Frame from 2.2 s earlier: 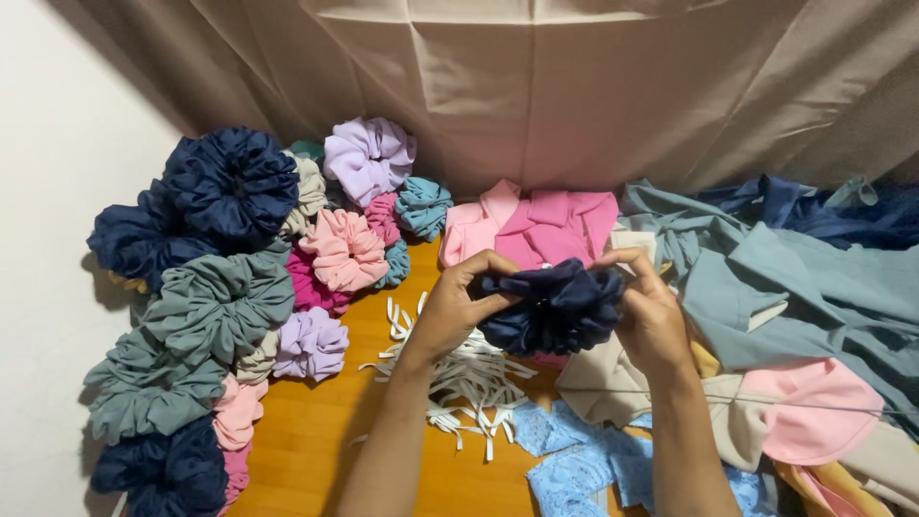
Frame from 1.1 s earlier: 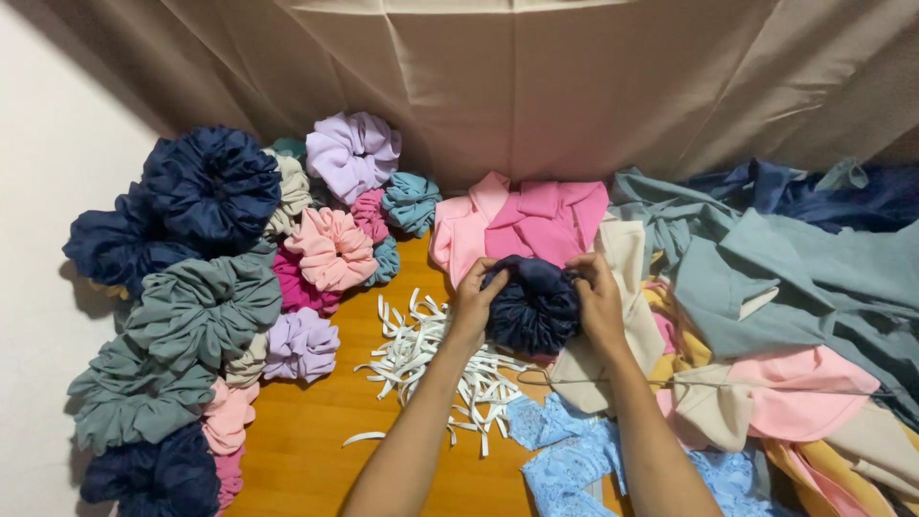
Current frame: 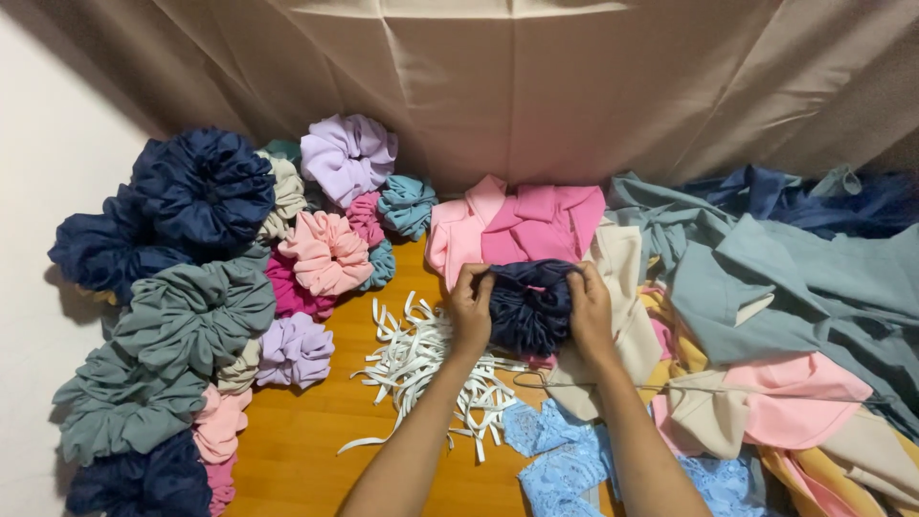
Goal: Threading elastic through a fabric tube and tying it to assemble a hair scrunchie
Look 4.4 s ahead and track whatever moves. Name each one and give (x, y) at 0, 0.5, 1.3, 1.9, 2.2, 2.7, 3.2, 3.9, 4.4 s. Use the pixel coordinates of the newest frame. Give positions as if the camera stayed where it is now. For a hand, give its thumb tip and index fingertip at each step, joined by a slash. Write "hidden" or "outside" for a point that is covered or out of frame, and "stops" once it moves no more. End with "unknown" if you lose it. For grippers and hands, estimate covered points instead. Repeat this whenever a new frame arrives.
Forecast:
left hand: (491, 273)/(493, 272) (486, 272)/(484, 277) (529, 287)/(526, 281) (544, 308)/(522, 265) (527, 300)/(518, 266) (523, 307)/(517, 286) (492, 273)/(490, 269) stops
right hand: (573, 270)/(564, 274) (520, 302)/(536, 275) (572, 267)/(567, 264) (562, 271)/(562, 276) (593, 258)/(592, 265) (553, 304)/(564, 251) (549, 314)/(548, 249) (558, 317)/(524, 279) (537, 297)/(529, 282)

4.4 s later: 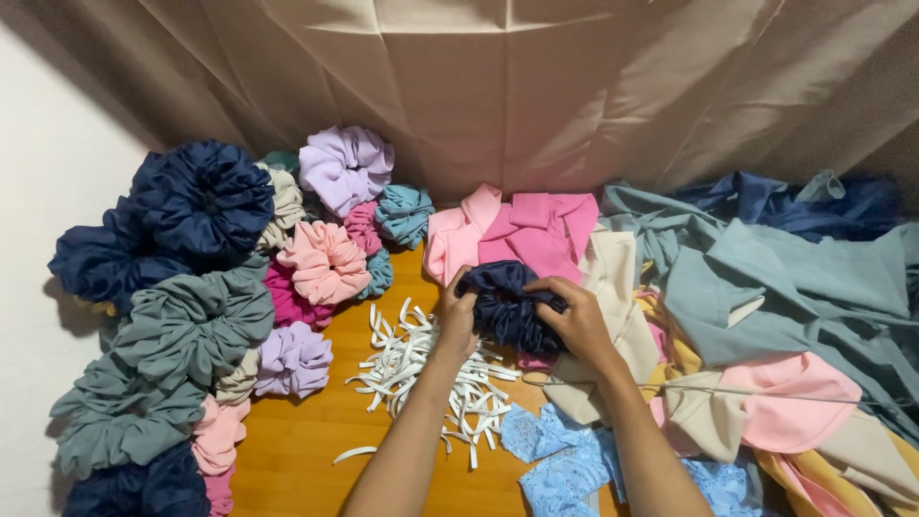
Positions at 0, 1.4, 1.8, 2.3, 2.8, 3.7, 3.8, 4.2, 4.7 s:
navy blue scrunchie: (513, 306) (524, 309) (527, 308) (517, 322) (547, 310) (541, 311) (544, 310) (532, 318) (541, 314)
left hand: (486, 277)/(483, 283) (493, 278)/(492, 281) (489, 274)/(491, 283) (501, 276)/(501, 277) (519, 298)/(508, 286) (532, 308)/(509, 278) (531, 312)/(513, 278) (519, 301)/(510, 277) (529, 316)/(524, 289)
right hand: (531, 305)/(523, 290) (552, 284)/(559, 303) (560, 288)/(558, 277) (505, 310)/(515, 269) (614, 263)/(604, 264) (583, 271)/(579, 272) (597, 270)/(587, 264) (572, 293)/(539, 272) (579, 269)/(573, 270)

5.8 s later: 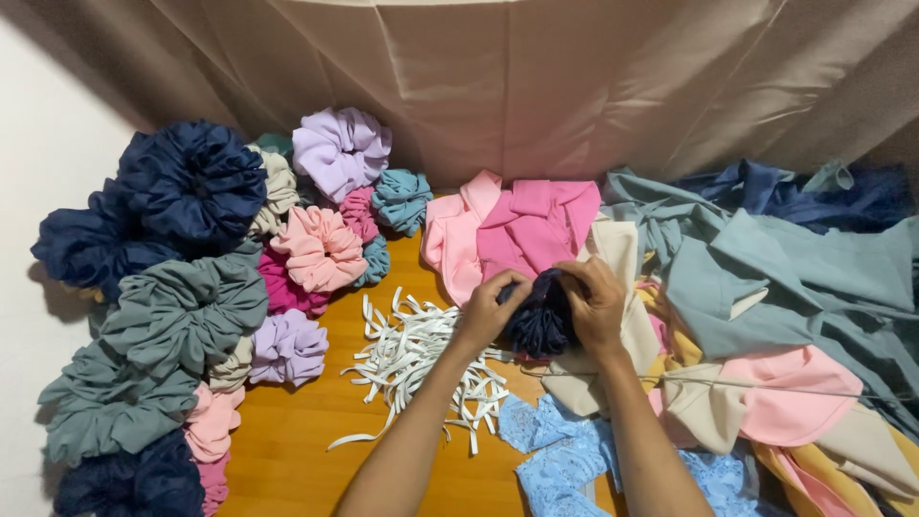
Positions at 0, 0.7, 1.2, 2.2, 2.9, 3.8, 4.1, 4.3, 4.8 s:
navy blue scrunchie: (540, 313) (532, 306) (532, 309) (541, 305) (556, 300) (554, 306) (553, 310) (549, 317) (535, 319)
left hand: (531, 286)/(535, 287) (501, 268)/(495, 273) (513, 271)/(501, 292) (531, 292)/(527, 268) (542, 318)/(533, 291) (544, 319)/(539, 275) (537, 308)/(533, 284) (534, 305)/(531, 280) (515, 273)/(515, 271)
right hand: (559, 269)/(556, 266) (560, 276)/(571, 272) (534, 294)/(541, 252) (585, 270)/(552, 248) (597, 252)/(594, 253) (564, 276)/(559, 267) (578, 274)/(567, 265) (571, 286)/(552, 274) (550, 296)/(543, 276)

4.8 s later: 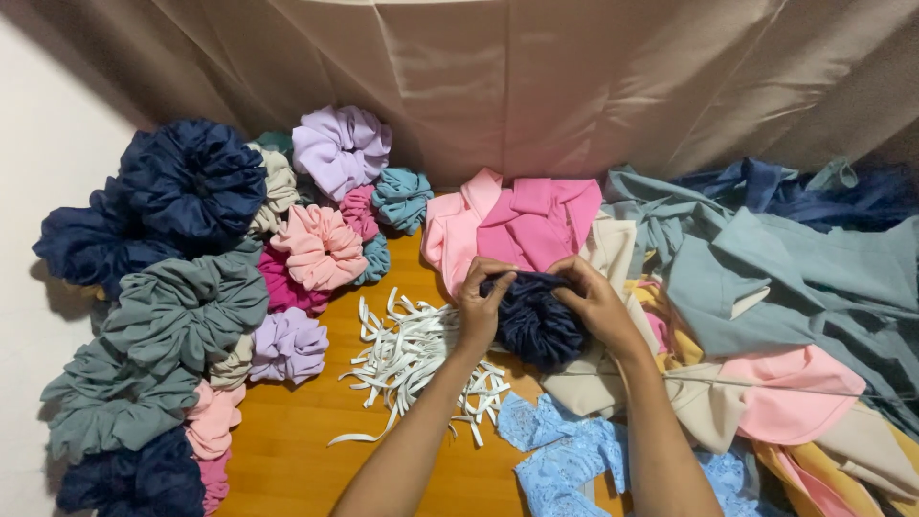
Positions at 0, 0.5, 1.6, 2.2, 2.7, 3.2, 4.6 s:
left hand: (517, 271)/(517, 269) (545, 299)/(525, 261) (545, 303)/(528, 273) (526, 271)/(521, 268) (538, 305)/(524, 271) (515, 271)/(513, 272) (513, 266)/(504, 282)
right hand: (551, 294)/(545, 274) (569, 261)/(568, 261) (575, 264)/(569, 261) (536, 293)/(523, 258) (590, 257)/(584, 257) (568, 270)/(571, 249) (583, 258)/(578, 248)

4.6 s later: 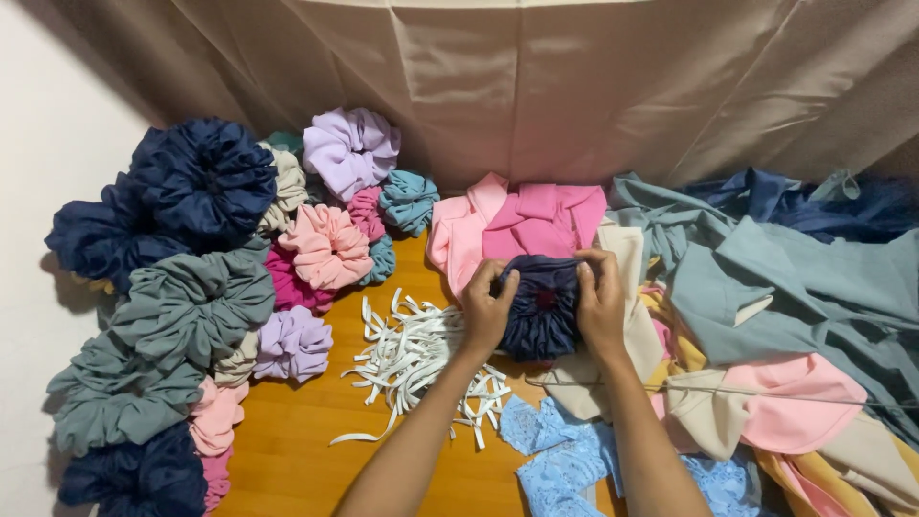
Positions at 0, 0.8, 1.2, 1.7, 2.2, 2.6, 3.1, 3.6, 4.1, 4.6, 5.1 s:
navy blue scrunchie: (541, 304) (544, 307) (545, 318) (549, 314) (562, 316) (563, 310) (543, 317) (563, 305) (562, 314) (539, 310) (560, 310)
left hand: (517, 269)/(507, 285) (522, 270)/(514, 270) (553, 302)/(526, 269) (528, 283)/(533, 278) (557, 305)/(543, 280) (539, 295)/(541, 281) (536, 290)/(531, 271) (532, 296)/(538, 272) (543, 309)/(536, 286) (531, 279)/(529, 272) (550, 299)/(539, 275)
right hand: (586, 263)/(582, 253) (583, 265)/(578, 256) (562, 270)/(558, 261) (584, 283)/(576, 242) (594, 253)/(586, 257) (619, 251)/(611, 254) (542, 284)/(542, 247) (628, 259)/(622, 252) (606, 277)/(575, 251) (537, 291)/(547, 244) (606, 259)/(598, 262)

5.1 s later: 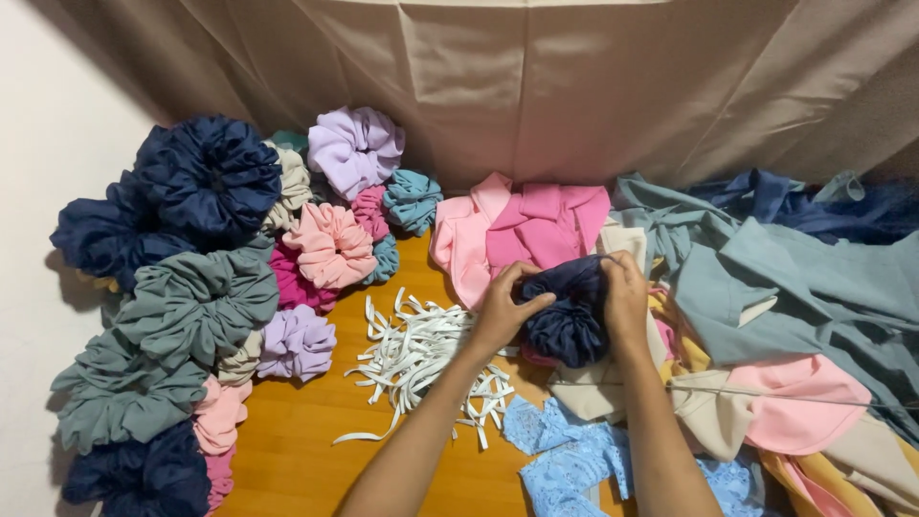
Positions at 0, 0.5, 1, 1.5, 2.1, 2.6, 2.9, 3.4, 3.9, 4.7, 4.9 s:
navy blue scrunchie: (564, 310) (558, 312) (554, 306) (543, 304) (560, 315) (571, 318) (574, 311) (560, 325) (573, 309) (544, 310) (550, 307)
left hand: (555, 299)/(543, 276) (554, 291)/(527, 260) (528, 287)/(528, 263) (522, 268)/(528, 269) (550, 280)/(537, 261) (556, 286)/(539, 289) (566, 305)/(553, 293) (564, 297)/(548, 276) (538, 292)/(543, 270) (536, 286)/(528, 279) (541, 281)/(531, 279)
right hand: (610, 259)/(602, 263) (584, 260)/(576, 259) (600, 269)/(591, 236) (557, 274)/(562, 267) (565, 264)/(570, 266) (606, 256)/(607, 284) (617, 251)/(618, 276) (559, 280)/(563, 269) (612, 257)/(611, 248) (564, 283)/(544, 268) (582, 264)/(577, 261)

